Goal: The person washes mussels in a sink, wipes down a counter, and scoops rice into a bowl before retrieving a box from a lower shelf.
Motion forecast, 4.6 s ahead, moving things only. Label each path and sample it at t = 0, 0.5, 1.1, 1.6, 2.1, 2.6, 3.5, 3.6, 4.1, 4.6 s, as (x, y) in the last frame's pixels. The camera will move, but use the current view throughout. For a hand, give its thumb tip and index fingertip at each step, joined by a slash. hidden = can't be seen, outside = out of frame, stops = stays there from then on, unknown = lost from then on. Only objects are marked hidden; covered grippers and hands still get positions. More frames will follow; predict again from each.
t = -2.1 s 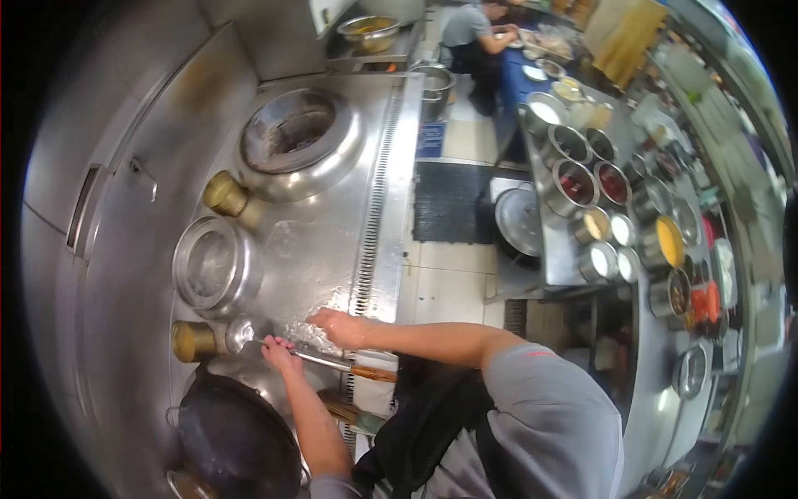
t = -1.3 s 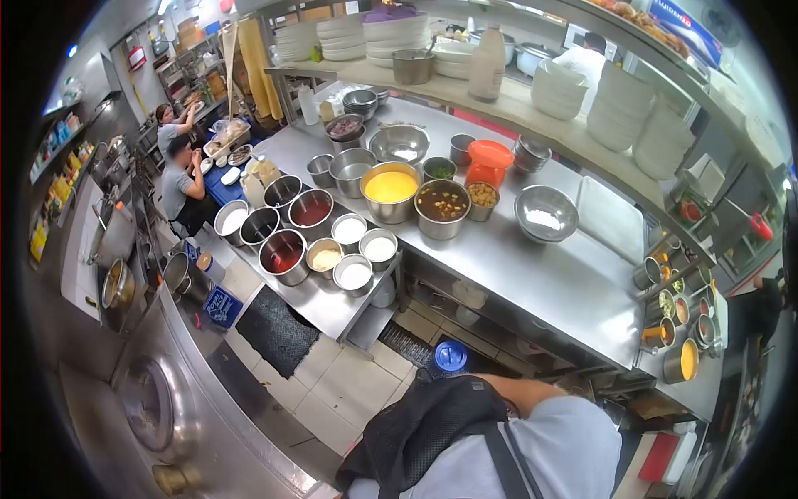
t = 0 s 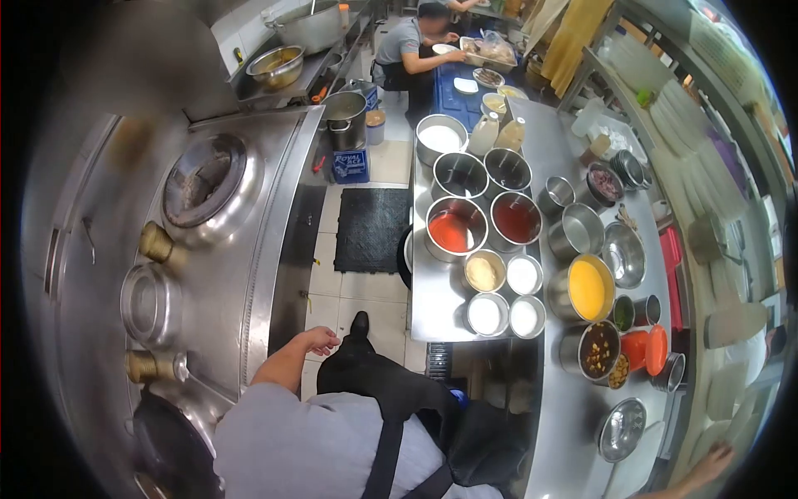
white square bowl: (713, 442) (682, 374) (517, 88) (420, 58) (421, 60) (433, 55) (438, 70) (432, 65) (438, 67) (404, 97)
left hand: (340, 342)/(336, 340) (304, 174)/(313, 171) (332, 103)/(339, 111) (371, 109)/(372, 117) (408, 62)/(422, 65) (420, 55)/(430, 46) (423, 69)/(430, 66) (417, 65)/(424, 61) (422, 66)/(431, 65) (390, 92)/(401, 91)
right hand: (725, 445)/(732, 443) (656, 419)/(664, 425) (520, 113)/(521, 104) (428, 69)/(429, 61) (417, 63)/(418, 60) (415, 95)/(415, 96) (417, 120)/(422, 125) (418, 118)/(424, 123) (425, 78)/(436, 84) outside

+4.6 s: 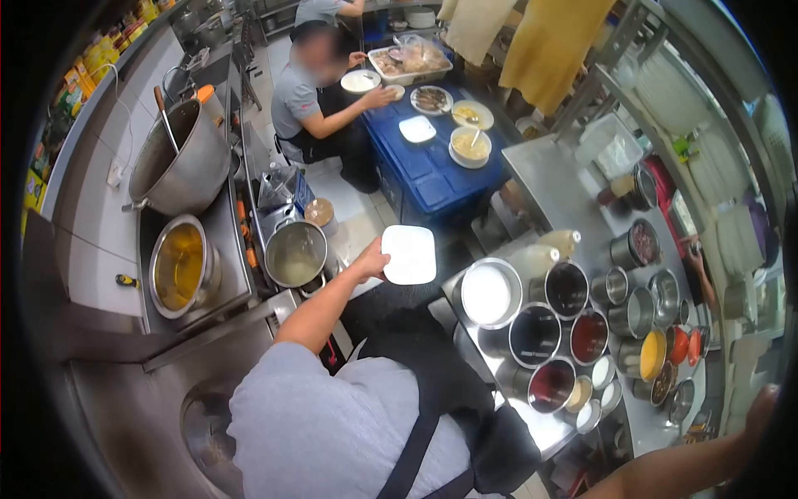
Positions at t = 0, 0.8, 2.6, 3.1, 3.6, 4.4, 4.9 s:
white square bowl: (409, 254) (391, 349) hidden (485, 476) (542, 496) outside outside
left hand: (389, 260)/(394, 241) (376, 344)/(378, 348) unknown

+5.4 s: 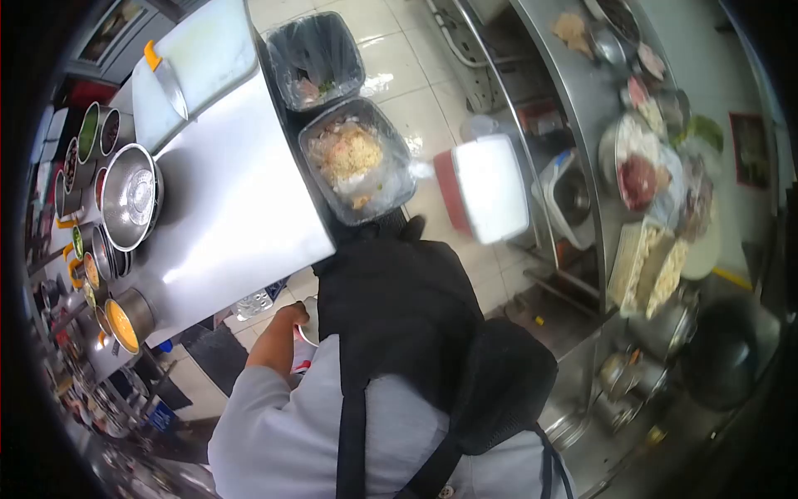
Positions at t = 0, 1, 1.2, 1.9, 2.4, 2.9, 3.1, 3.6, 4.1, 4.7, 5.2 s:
white square bowl: (311, 321) (415, 240) (390, 150) (374, 28) (247, 42) (159, 77) (135, 91) (57, 191) (42, 240) hidden hidden
left hand: (304, 320)/(303, 320) (410, 250)/(409, 252) (384, 160)/(391, 165) (393, 23)/(389, 28) outside/(311, 7) (195, 38)/(199, 49) (139, 84)/(139, 97) (58, 196)/(57, 204) (41, 241)/(43, 248) unknown
right hand: (492, 328)/(492, 324) outside outside outside outside (138, 19)/(140, 19) (74, 100)/(75, 104) (58, 143)/(62, 141) unknown

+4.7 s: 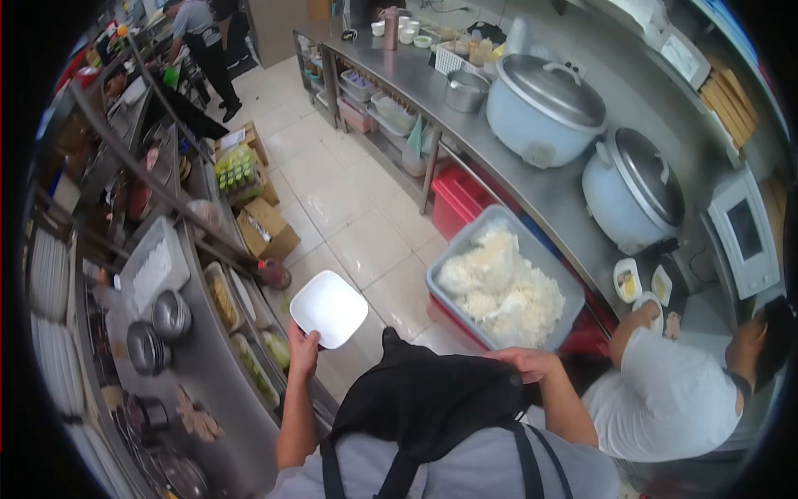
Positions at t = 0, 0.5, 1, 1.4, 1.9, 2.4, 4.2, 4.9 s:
white square bowl: (329, 309) (313, 188) (367, 120) (387, 119) (381, 117) (378, 115) (379, 136) (412, 145)
larger steel rice cooker lid: (552, 87) (552, 87) (552, 87) (545, 88) (569, 82) (544, 92) (540, 103) (540, 103)
left hand: (316, 336)/(307, 313) (305, 210)/(307, 195) (353, 124)/(358, 117) (375, 120)/(375, 116) (370, 118)/(370, 115) (367, 117)/(367, 114) (364, 133)/(369, 130) (397, 137)/(407, 136)
right hand: (515, 362)/(475, 362) (319, 158)/(307, 167) (529, 67)/(540, 72) (545, 56)/(553, 66) (571, 46)/(578, 62) (542, 53)/(554, 71) (554, 55)/(563, 51) (464, 267)/(463, 274)

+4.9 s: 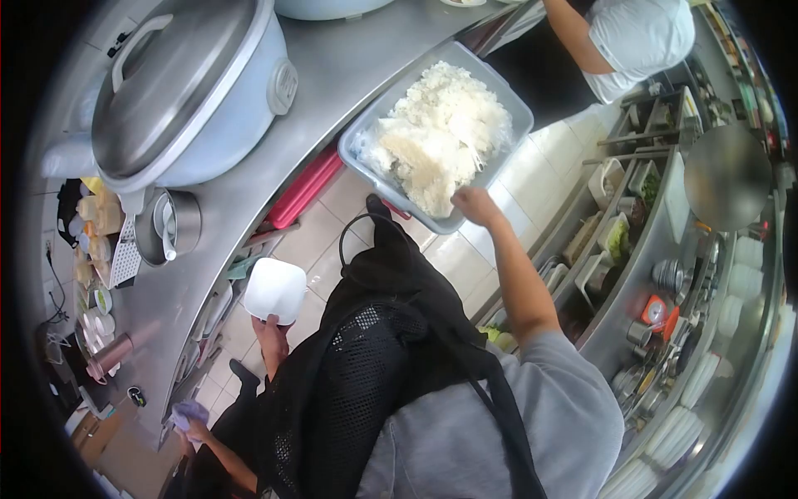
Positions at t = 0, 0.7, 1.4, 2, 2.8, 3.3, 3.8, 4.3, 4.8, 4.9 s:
white square bowl: (274, 291) (293, 270) (287, 271) (285, 271) (281, 268) (283, 288) (287, 311) (300, 311) (294, 290) (291, 290)
smaller steel rice cooker lid: hidden outside outside outside (156, 45) (149, 81) stops
white rice paddle: (464, 145) (464, 145) (464, 145) (464, 145) hidden hidden (465, 132) (463, 129) (466, 139) (474, 125)
left hand: (277, 318)/(261, 300) (294, 294)/(275, 282) (289, 296)/(274, 285) (288, 296)/(273, 284) (287, 299)/(267, 283) (289, 318)/(270, 298) (288, 336)/(271, 320) (299, 336)/(282, 320) (291, 317)/(275, 299) (288, 318)/(271, 298)
right hand: (453, 200)/(455, 199) outside outside outside (135, 24)/(129, 19) unknown

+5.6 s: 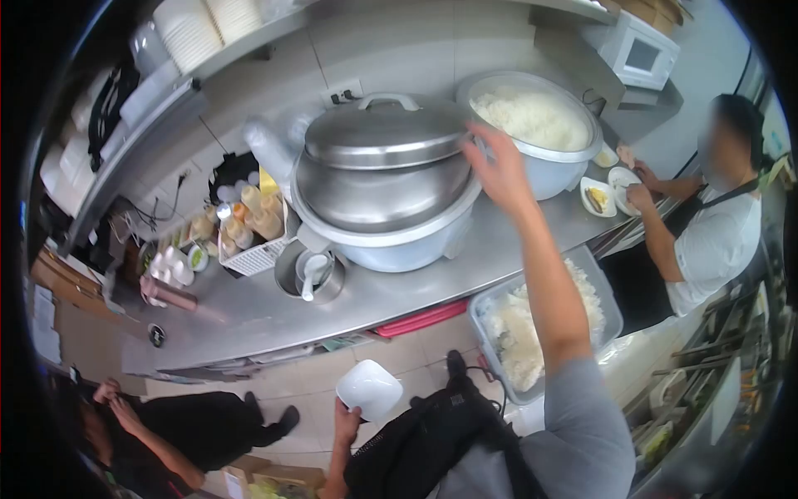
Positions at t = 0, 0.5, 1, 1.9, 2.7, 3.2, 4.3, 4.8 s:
white square bowl: (369, 390) (377, 374) (386, 359) (387, 373) (401, 413) (431, 446) (488, 392) (475, 398)
smaller steel rice cooker lid: (388, 130) (395, 127) (520, 107) (529, 115) hidden hidden hidden hidden
white rice paddle: hidden hidden (560, 324) (560, 324) (557, 328) (587, 348) hidden (547, 329)
left hand: (359, 409)/(349, 391) (374, 399)/(361, 380) (379, 381)/(367, 359) (384, 395)/(368, 377) (395, 436)/(383, 416) (424, 467)/(412, 449) (482, 413)/(470, 395) (467, 419)/(454, 401)
right hand: (469, 147)/(474, 126) (382, 94)/(380, 90) (516, 77)/(515, 72) (528, 80)/(531, 78) (557, 350)/(561, 338) (589, 357)/(593, 356) (554, 325)/(558, 326) (556, 334)/(555, 334)

